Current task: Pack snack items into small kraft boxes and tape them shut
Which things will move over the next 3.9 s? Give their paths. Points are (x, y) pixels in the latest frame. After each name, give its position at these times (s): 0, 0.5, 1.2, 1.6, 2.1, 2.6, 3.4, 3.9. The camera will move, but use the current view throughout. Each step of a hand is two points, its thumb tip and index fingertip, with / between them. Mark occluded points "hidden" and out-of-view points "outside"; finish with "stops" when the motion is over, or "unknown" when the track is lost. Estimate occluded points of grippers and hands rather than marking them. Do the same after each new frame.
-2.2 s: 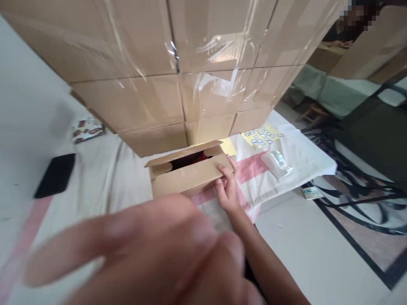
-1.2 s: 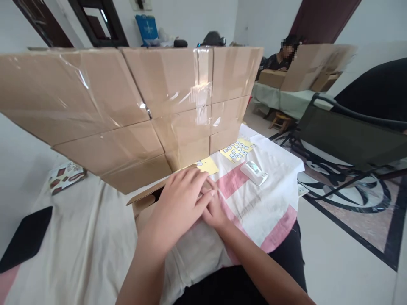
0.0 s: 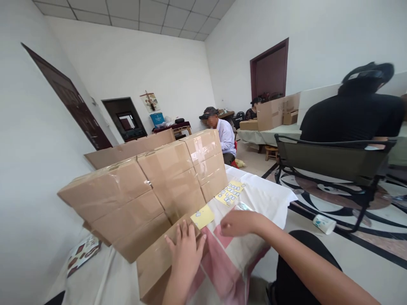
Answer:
small kraft box: (167, 258) (185, 227) stops
small white and green carton: (242, 209) (245, 211) (249, 214) stops
left hand: (198, 235)/(193, 228) (246, 208)/(251, 205) (240, 214)/(246, 202) (240, 214)/(244, 200) (242, 207)/(244, 200) (243, 208)/(245, 201) (259, 223)/(243, 197) (257, 221)/(243, 198)
right hand: (224, 234)/(231, 238) (240, 193)/(241, 199) (247, 202)/(251, 209) (247, 203)/(252, 210) (246, 202)/(252, 213) (246, 202)/(251, 211) (244, 205)/(252, 213) (245, 206)/(255, 214)

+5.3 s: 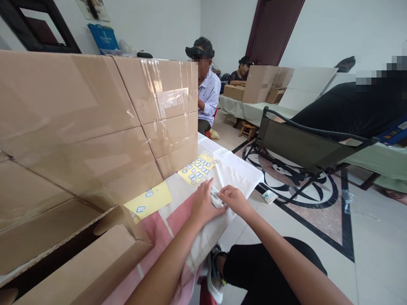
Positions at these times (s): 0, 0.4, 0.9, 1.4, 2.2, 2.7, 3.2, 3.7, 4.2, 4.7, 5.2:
left hand: (224, 205)/(214, 178) (224, 205)/(214, 178) (223, 206)/(214, 178) (223, 206)/(214, 178) (222, 205)/(214, 178) (217, 190)/(212, 180) (214, 186)/(213, 181) (213, 186)/(214, 186) stops
right hand: (217, 193)/(228, 203) (218, 194)/(229, 205) (219, 196)/(230, 207) (220, 196)/(231, 208) (220, 196)/(229, 208) (220, 196)/(232, 207) (221, 196)/(232, 208) (220, 195)/(232, 208) (219, 195)/(233, 207) (221, 198)/(231, 208) (224, 203)/(230, 210)

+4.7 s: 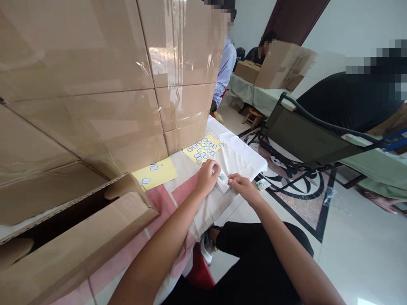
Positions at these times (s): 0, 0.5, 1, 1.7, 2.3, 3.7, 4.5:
strip of clear tape: hidden hidden (229, 182) (230, 182) (234, 183) (236, 153) hidden
left hand: (218, 166)/(219, 168) (219, 167)/(219, 168) (220, 168)/(219, 169) (218, 166)/(218, 168) (216, 164)/(215, 166) (221, 181)/(227, 176) (217, 179)/(225, 176)
right hand: (228, 179)/(235, 189) (231, 184)/(235, 192) (234, 184)/(236, 192) (230, 184)/(234, 191) (235, 187)/(239, 190) (240, 140)/(243, 146) (252, 144)/(254, 149)

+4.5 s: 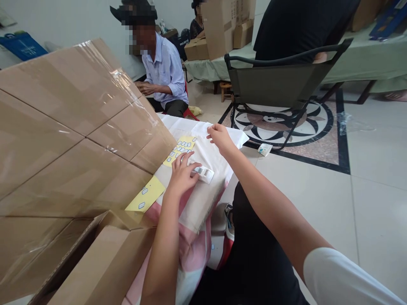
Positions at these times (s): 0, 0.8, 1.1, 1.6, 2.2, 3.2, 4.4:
left hand: (195, 174)/(201, 168) (198, 171)/(200, 171) (198, 169)/(200, 170) (197, 168)/(198, 170) (204, 170)/(205, 172) (207, 173)/(207, 175) (208, 172)/(204, 171)
right hand: (207, 127)/(210, 131) (209, 127)/(212, 132) (209, 128)/(212, 132) (209, 129)/(213, 133) (209, 130)/(212, 134) (211, 130)/(215, 134) (217, 129)/(221, 133)

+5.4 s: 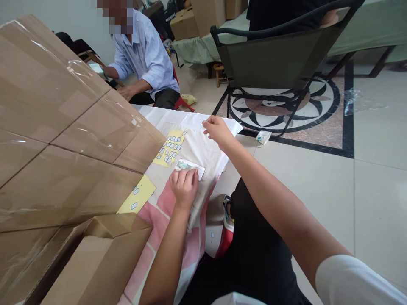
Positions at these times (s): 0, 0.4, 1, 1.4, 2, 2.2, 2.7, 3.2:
small kraft box: (97, 265) (97, 265) (97, 265) (97, 265) (103, 259) (108, 254) (117, 241) (119, 241)
strip of clear tape: hidden hidden hidden hidden (77, 297) (72, 279) (97, 245) (96, 243)
left hand: (196, 171)/(195, 171) (203, 177)/(201, 173) (196, 177)/(196, 173) (203, 179)/(198, 177) (52, 304)/(55, 279) (93, 288)/(69, 275) (93, 289)/(67, 276) (96, 287)/(72, 274)
right hand: (204, 122)/(206, 126) (203, 121)/(207, 126) (163, 120)/(166, 124) (122, 150)/(132, 155) outside/(64, 269) (50, 303)/(64, 247) (77, 261)/(90, 217) (79, 265)/(92, 216)

